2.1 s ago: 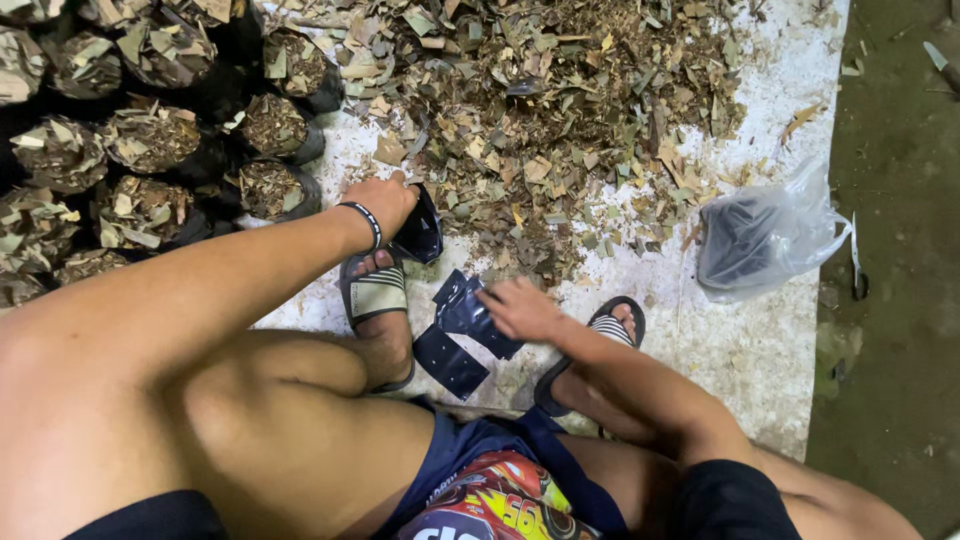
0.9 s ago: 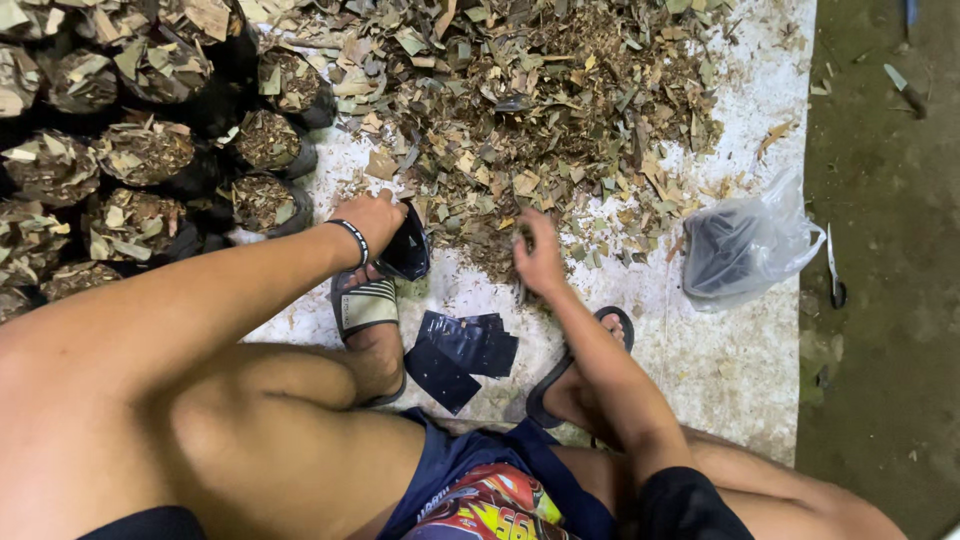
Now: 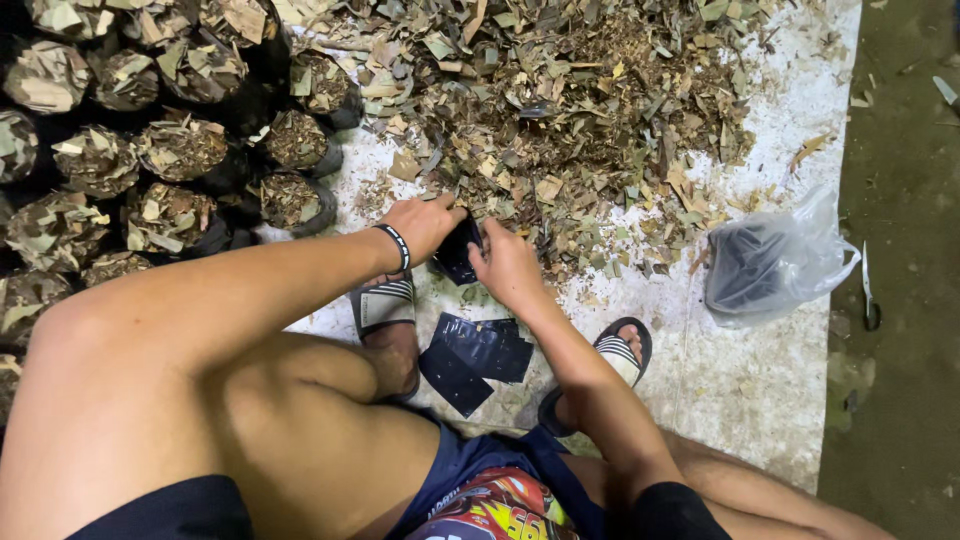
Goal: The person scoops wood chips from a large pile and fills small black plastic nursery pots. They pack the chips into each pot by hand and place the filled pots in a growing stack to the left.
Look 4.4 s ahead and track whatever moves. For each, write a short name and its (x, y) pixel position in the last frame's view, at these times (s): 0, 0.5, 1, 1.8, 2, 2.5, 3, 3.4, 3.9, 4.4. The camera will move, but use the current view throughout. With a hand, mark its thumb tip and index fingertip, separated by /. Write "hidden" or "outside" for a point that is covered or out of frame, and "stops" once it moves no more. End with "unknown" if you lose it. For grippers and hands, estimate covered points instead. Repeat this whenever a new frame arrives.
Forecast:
black plastic nursery pot: (458, 251) (465, 241) (464, 235) (447, 243) (434, 245) (447, 236) (437, 243) (452, 235) (485, 253) (484, 232)
left hand: (440, 235)/(453, 220) (437, 243)/(466, 204) (431, 243)/(465, 204) (422, 244)/(443, 219) (419, 222)/(431, 210) (423, 227)/(447, 204) (418, 223)/(443, 207) (425, 227)/(457, 195) (457, 237)/(494, 218) (451, 226)/(469, 208)
right hand: (467, 246)/(481, 235) (484, 238)/(492, 248) (488, 242)/(497, 254) (464, 265)/(478, 282) (462, 269)/(472, 282) (466, 262)/(472, 280) (457, 271)/(460, 286) (470, 260)/(475, 274) (508, 256)/(483, 245) (511, 246)/(505, 227)

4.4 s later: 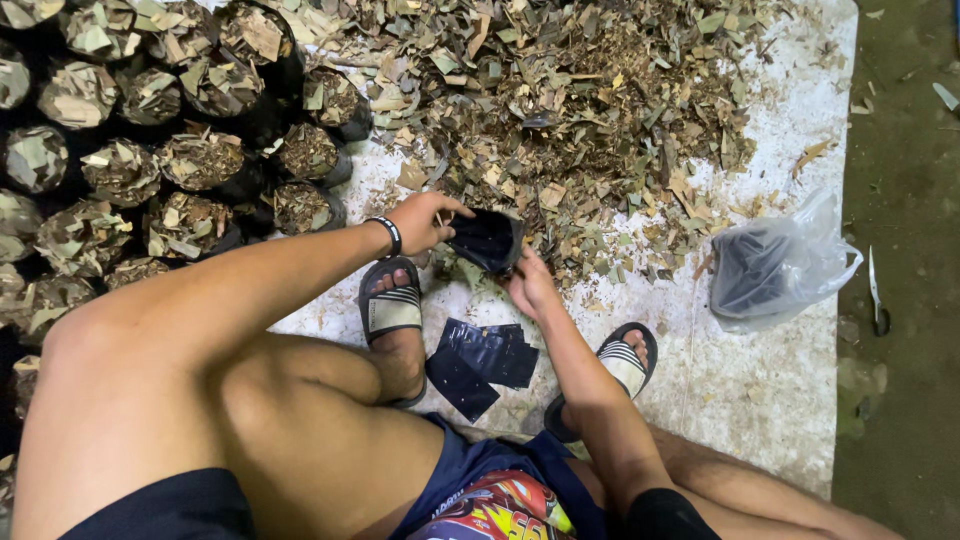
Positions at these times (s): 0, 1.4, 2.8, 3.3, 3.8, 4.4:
black plastic nursery pot: (486, 240) (482, 213) (457, 246) (457, 241) (438, 250) (444, 250)
left hand: (453, 234)/(471, 216) (449, 196)/(434, 201) (428, 242)/(447, 220) (431, 223)/(446, 209) (409, 238)/(425, 222) (418, 235)/(428, 225)
right hand: (513, 255)/(507, 236) (525, 238)/(525, 233) (482, 262)/(475, 240) (472, 265)/(475, 236) (528, 284)/(569, 215) (571, 214)/(575, 196)

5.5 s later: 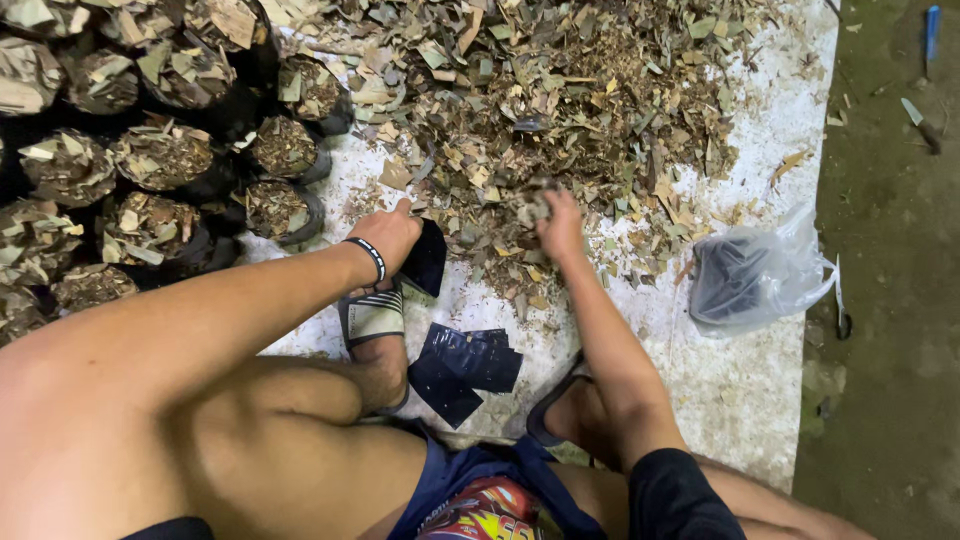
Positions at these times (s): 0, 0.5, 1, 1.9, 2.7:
left hand: (395, 248)/(400, 240) (394, 243)/(398, 236) (398, 234)/(397, 232) (391, 238)/(400, 225) (391, 234)/(409, 220)
right hand: (542, 222)/(539, 195) (546, 236)/(570, 186) (531, 229)/(530, 222) (503, 248)/(494, 205) (515, 215)/(507, 202)

